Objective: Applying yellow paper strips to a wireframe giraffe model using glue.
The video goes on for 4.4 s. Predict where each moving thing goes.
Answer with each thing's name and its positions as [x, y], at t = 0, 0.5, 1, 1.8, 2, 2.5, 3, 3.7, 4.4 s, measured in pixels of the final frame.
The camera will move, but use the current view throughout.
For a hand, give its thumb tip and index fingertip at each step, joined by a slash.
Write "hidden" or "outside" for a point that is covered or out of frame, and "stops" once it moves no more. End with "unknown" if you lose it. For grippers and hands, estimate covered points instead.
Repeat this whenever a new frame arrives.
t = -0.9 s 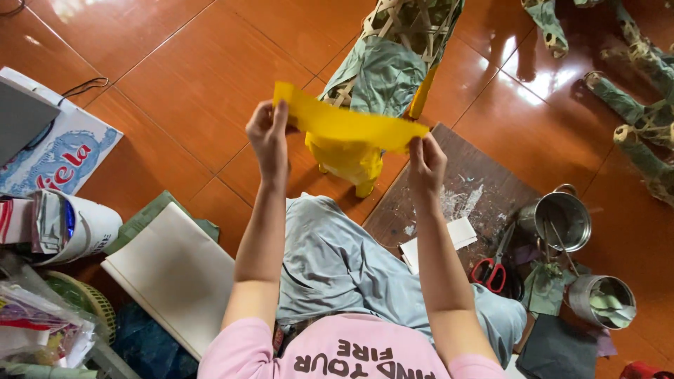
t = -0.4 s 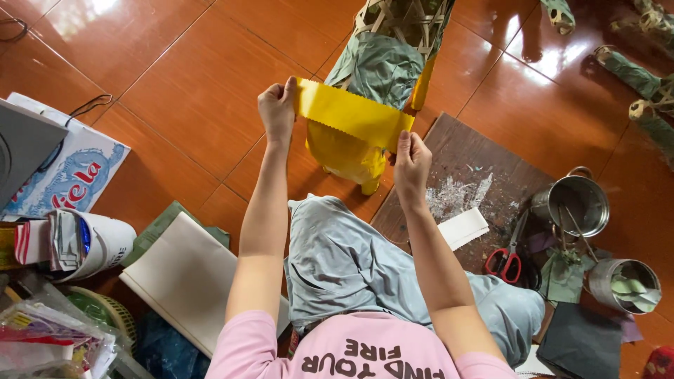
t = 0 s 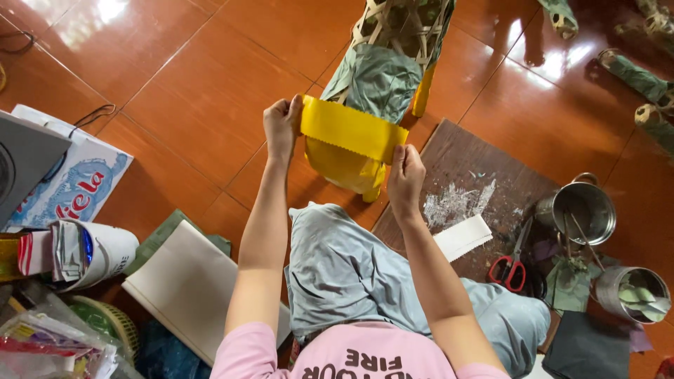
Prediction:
white-backed paper strip with zigzag edge: [461, 238] [461, 238] [461, 238] [461, 238] [461, 238] [461, 238] [463, 246] [446, 236] [422, 225]
wooden glue brush: [567, 234] [567, 234] [567, 234] [567, 234] [567, 234] [567, 234] [578, 232] [551, 237] [443, 223]
left hand: [298, 93]/[298, 115] [313, 100]/[311, 116] [312, 110]/[319, 111] [292, 129]/[312, 122] [264, 127]/[301, 124] [420, 251]/[422, 237] [434, 260]/[423, 235] [420, 250]/[420, 241] [413, 251]/[413, 246]
right hand: [400, 144]/[396, 159] [392, 148]/[389, 154] [386, 149]/[402, 129] [371, 161]/[385, 135] [375, 180]/[398, 153] [458, 246]/[453, 241] [573, 248]/[578, 238] [544, 258]/[529, 255] [456, 248]/[448, 234]

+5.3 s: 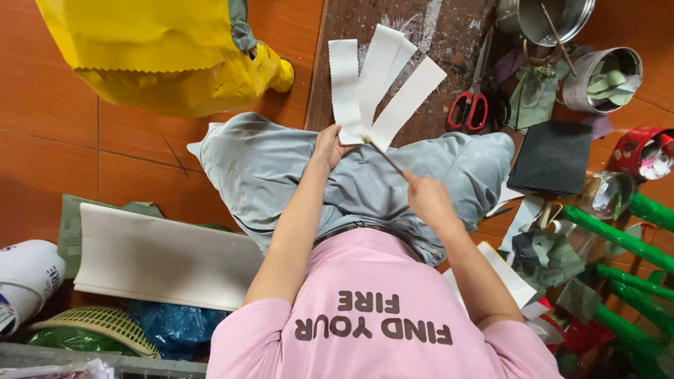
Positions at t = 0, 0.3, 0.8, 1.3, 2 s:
white-backed paper strip with zigzag edge: [345, 92] [347, 94] [342, 94] [342, 109] [354, 98]
wooden glue brush: [386, 158] [362, 85] [371, 72] [476, 64] hidden
left hand: [339, 124]/[350, 122] [342, 127]/[353, 125] [337, 129]/[338, 123] [335, 143]/[339, 137] [332, 134]/[330, 128]
right hand: [413, 186]/[404, 171] [383, 119]/[373, 101] [388, 107]/[381, 90] [483, 69]/[481, 59] [360, 95]/[360, 77]

